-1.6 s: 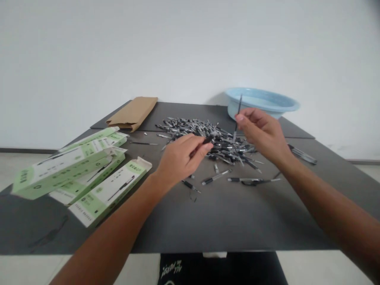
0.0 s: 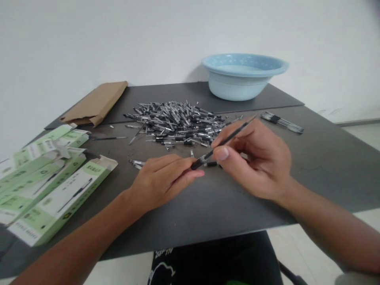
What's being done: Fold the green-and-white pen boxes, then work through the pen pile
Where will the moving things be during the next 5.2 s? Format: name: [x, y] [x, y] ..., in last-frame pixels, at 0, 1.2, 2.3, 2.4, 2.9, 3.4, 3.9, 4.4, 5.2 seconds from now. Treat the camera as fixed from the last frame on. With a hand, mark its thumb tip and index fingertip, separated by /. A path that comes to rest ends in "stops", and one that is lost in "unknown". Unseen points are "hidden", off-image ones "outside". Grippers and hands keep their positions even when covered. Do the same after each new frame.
clear pen barrel with black grip: [197, 164] [90, 96] [119, 113] [121, 117] [123, 120] [130, 130] [137, 142] [140, 141] [180, 157]
small silver pen tip cone: [166, 150] [166, 150] [166, 152] [165, 152] [164, 153] [165, 148] [166, 143] [167, 136] [189, 148]
left hand: [199, 173]/[196, 172] [90, 106]/[98, 101] [117, 121]/[125, 116] [118, 123]/[128, 120] [119, 124]/[132, 124] [128, 134]/[139, 133] [134, 146]/[147, 142] [139, 146]/[150, 145] [178, 163]/[181, 162]
right hand: [212, 153]/[219, 152] [198, 144]/[198, 139] [168, 151]/[170, 152] [167, 151]/[170, 152] [165, 153]/[164, 151] [166, 154]/[168, 155] [164, 151]/[169, 155] [167, 141]/[163, 143] [193, 147]/[187, 142]

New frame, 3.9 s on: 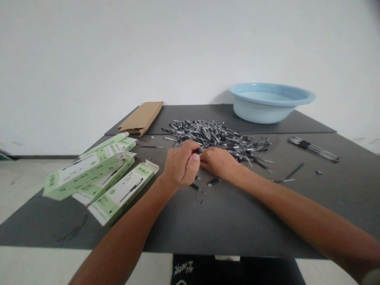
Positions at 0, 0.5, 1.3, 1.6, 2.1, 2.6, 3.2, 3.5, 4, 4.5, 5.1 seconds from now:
clear pen barrel with black grip: [197, 151] [199, 151] [227, 167] [227, 168] [227, 169] [228, 169] [234, 169] [236, 174] [239, 180] stops
small silver pen tip cone: [202, 155] [205, 149] [247, 159] [252, 157] [251, 157] [246, 161] [249, 163] [241, 161] [241, 161] [240, 162] [237, 161]
left hand: [198, 154]/[200, 152] [201, 155]/[203, 155] [225, 172]/[227, 172] [225, 173]/[228, 173] [227, 174]/[229, 173] [227, 174]/[230, 175] [236, 179]/[237, 178] [240, 179]/[239, 176] [244, 181]/[243, 171] [246, 179]/[242, 174] [244, 175]/[238, 174]
right hand: [199, 162]/[201, 165] [206, 153]/[199, 155] [244, 160]/[239, 156] [247, 160]/[244, 154] [246, 159]/[242, 152] [242, 163]/[237, 156] [241, 173]/[233, 161] [243, 161]/[225, 158] [238, 170]/[225, 166] [242, 162]/[222, 163] [239, 166]/[222, 159]

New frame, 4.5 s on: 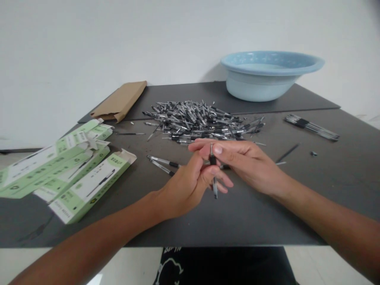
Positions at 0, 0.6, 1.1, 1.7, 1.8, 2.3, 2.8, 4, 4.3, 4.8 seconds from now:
clear pen barrel with black grip: [214, 170] [212, 169] [224, 182] [233, 169] [233, 169] [230, 170] [195, 155] [206, 166] [202, 166] [210, 168]
small silver pen tip cone: [212, 149] [208, 147] [229, 165] [243, 159] [244, 159] [241, 160] [207, 147] [216, 164] [216, 161] hidden
clear pen cap with black clip: hidden hidden hidden [189, 143] [190, 144] [191, 147] [224, 142] [231, 161] [233, 161] [229, 164]
left hand: [222, 169]/[221, 162] [220, 164]/[218, 162] [230, 186]/[228, 186] [234, 185]/[232, 166] [235, 186]/[232, 166] [233, 187]/[231, 172] [195, 162]/[200, 160] [205, 168]/[199, 174] [203, 167]/[202, 170] [210, 171]/[213, 166]
right hand: [214, 149]/[193, 151] [212, 154]/[194, 146] [199, 147]/[193, 144] [187, 148]/[187, 145] [188, 149]/[188, 146] [188, 150]/[188, 150] [223, 152]/[232, 141] [238, 172]/[238, 162] [241, 173]/[241, 162] [237, 178]/[234, 166]

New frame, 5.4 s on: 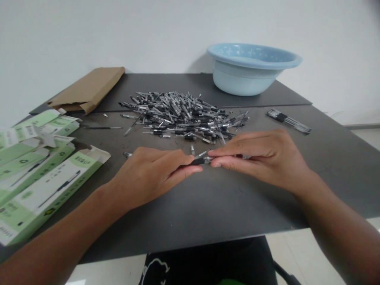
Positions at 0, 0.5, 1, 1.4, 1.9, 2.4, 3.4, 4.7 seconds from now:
clear pen barrel with black grip: [197, 162] [197, 162] [197, 162] [198, 161] [206, 150] [283, 115] [283, 122] hidden
clear pen cap with black clip: [210, 159] [208, 160] [207, 159] [210, 156] [221, 136] [266, 102] [270, 117] hidden
left hand: [197, 170]/[187, 165] [197, 172]/[187, 169] [198, 171]/[186, 173] [200, 169]/[192, 166] [194, 167]/[199, 164] [177, 152]/[187, 144] [186, 160]/[194, 155] [143, 127]/[142, 128]
right hand: [215, 168]/[209, 157] [213, 167]/[207, 158] [212, 167]/[205, 161] [210, 168]/[202, 149] [211, 158]/[203, 153] [266, 105]/[267, 108] [276, 124]/[275, 119] [269, 101]/[270, 106]

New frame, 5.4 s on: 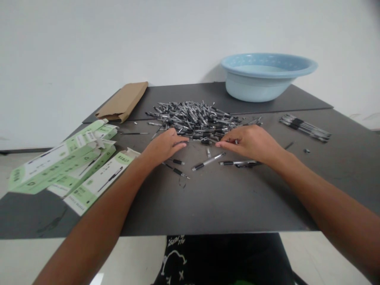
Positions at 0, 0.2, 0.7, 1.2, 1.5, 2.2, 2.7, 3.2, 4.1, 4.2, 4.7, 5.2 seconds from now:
clear pen barrel with black grip: hidden [191, 141] [191, 149] [187, 146] [187, 146] [188, 142] [188, 146] [190, 144] [194, 149] [196, 150] [192, 156] [208, 133]
black ink refill: hidden hidden hidden hidden hidden [204, 131] [226, 121] [233, 117] [212, 118] [211, 119] [222, 113] [252, 91]
left hand: [185, 144]/[188, 140] [186, 144]/[187, 141] [182, 149]/[181, 149] [178, 146]/[177, 148] [178, 146]/[177, 147] [182, 144]/[180, 144] [182, 143]/[181, 143] [184, 145]/[182, 144] [185, 144]/[181, 143] [187, 144]/[183, 144] [191, 147]/[183, 144] [196, 138]/[178, 139]
right hand: [218, 145]/[221, 145] [219, 144]/[220, 142] [215, 143]/[214, 142] [208, 140]/[204, 138] [206, 140]/[204, 138] [205, 134]/[202, 133] [219, 122]/[216, 120] [248, 102]/[248, 108] [215, 135]/[212, 128] [214, 136]/[210, 130] [216, 135]/[212, 138] [227, 127]/[229, 128]

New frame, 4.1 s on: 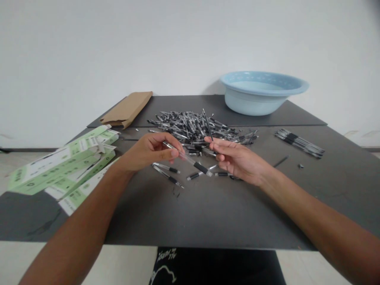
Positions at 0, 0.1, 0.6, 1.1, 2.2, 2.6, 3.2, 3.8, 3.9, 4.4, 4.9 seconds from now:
clear pen barrel with black grip: [189, 159] [191, 160] [186, 167] [202, 145] [210, 162] [208, 167] [212, 172] [212, 170] [211, 170] [210, 167] [170, 124]
black ink refill: [208, 130] [207, 131] [217, 127] [242, 110] [230, 115] [246, 107] [255, 115] [238, 117] [227, 124] hidden hidden
left hand: [181, 154]/[177, 152] [182, 154]/[179, 153] [185, 158]/[179, 154] [191, 149]/[175, 149] [209, 179]/[210, 180] [205, 182]/[211, 184] [209, 187]/[213, 188] [211, 186]/[213, 188] [211, 185]/[213, 187] [213, 182]/[210, 182] [179, 137]/[179, 131]
right hand: [211, 146]/[208, 139] [209, 148]/[206, 142] [210, 147]/[207, 149] [220, 141]/[222, 141] [216, 148]/[218, 143] [229, 143]/[221, 140] [220, 154]/[215, 150] [215, 159]/[208, 156] [213, 162]/[204, 156] [220, 152]/[208, 140] [222, 140]/[219, 134]

